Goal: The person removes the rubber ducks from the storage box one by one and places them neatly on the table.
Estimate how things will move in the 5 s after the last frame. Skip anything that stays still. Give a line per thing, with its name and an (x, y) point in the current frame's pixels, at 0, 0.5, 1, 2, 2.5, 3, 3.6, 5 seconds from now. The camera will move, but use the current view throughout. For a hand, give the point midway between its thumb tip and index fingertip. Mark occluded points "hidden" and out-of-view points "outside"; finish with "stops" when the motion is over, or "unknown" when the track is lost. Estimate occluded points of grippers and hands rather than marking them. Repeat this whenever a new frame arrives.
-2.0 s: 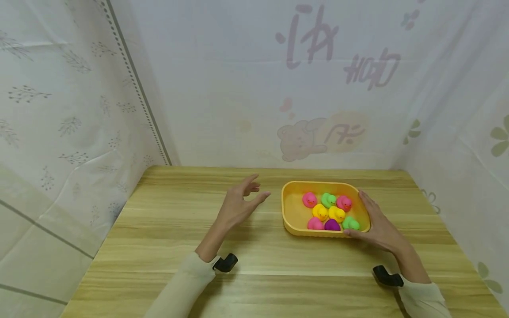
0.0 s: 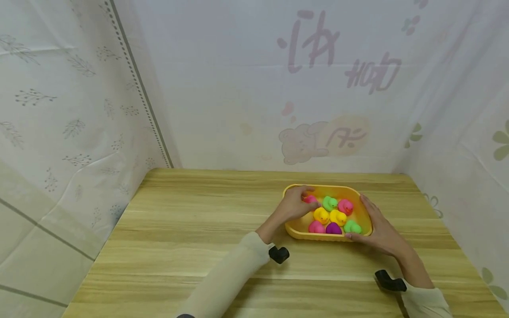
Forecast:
pink rubber duck: (310, 201) (312, 201) (312, 202) (314, 202) (315, 202) (308, 199) (297, 195) (261, 198)
left hand: (313, 198) (311, 201) (310, 204) (312, 204) (314, 203) (307, 201) (294, 196) (257, 198)

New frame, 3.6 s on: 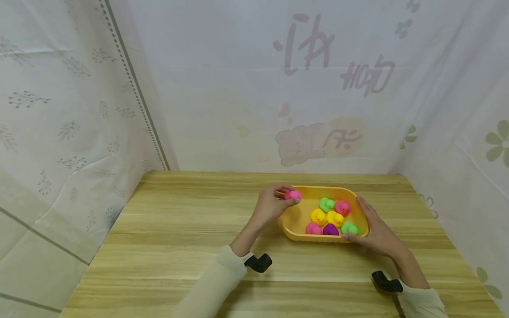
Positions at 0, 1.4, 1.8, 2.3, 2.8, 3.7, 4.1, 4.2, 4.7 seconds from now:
pink rubber duck: (293, 196) (258, 200) (251, 203) (247, 205) stops
left hand: (291, 197) (254, 200) (247, 203) (243, 207) (241, 205) (255, 194) (268, 193) (272, 194) (291, 200)

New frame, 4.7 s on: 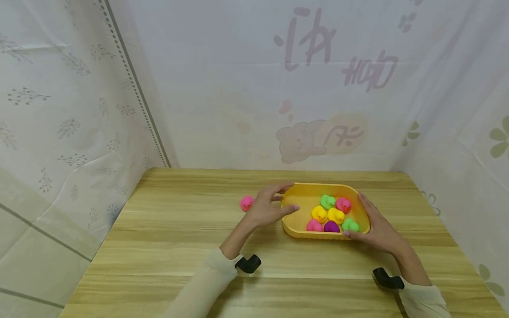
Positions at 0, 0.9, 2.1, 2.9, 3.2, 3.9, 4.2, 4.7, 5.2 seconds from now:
pink rubber duck: (314, 226) (314, 226) (316, 226) (316, 225) (314, 223) (307, 218) (303, 215) (292, 210) (278, 206)
left hand: (291, 197) (315, 216) (314, 229) (314, 229) (314, 227) (308, 220) (303, 217) (290, 211) (275, 206)

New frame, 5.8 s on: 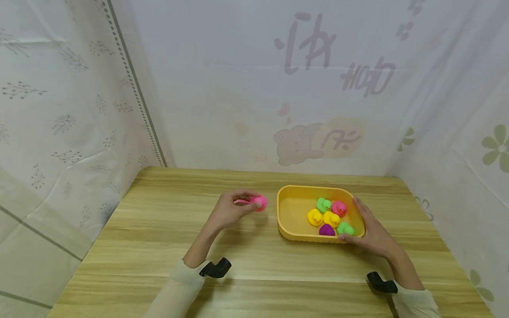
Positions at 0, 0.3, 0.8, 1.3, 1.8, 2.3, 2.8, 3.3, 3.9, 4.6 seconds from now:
pink rubber duck: (258, 203) (251, 199) (240, 197) (232, 200) (226, 205) stops
left hand: (254, 202) (246, 200) (235, 196) (227, 197) (220, 202) (219, 202) (226, 192) (246, 191) (269, 194) (294, 201)

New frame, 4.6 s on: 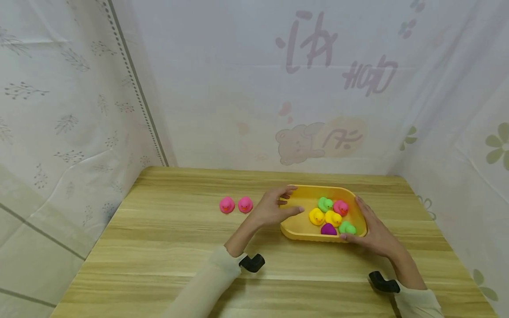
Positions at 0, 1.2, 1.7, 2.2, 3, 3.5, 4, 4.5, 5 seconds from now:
yellow rubber duck: (317, 216) (317, 216) (317, 216) (317, 216) (317, 215) (311, 203) (283, 192) (242, 187) (214, 195)
left hand: (295, 200) (317, 214) (317, 217) (317, 219) (316, 216) (309, 206) (280, 193) (237, 186) (207, 191)

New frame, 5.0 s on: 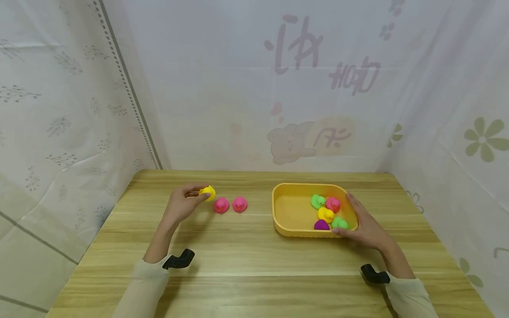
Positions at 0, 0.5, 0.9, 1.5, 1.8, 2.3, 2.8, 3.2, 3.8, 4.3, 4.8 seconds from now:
yellow rubber duck: (208, 193) (201, 204) stops
left hand: (201, 191) (193, 201) (195, 201) (195, 187) (209, 182) (235, 183) (263, 185) (284, 192) (307, 207) (319, 221) (320, 226)

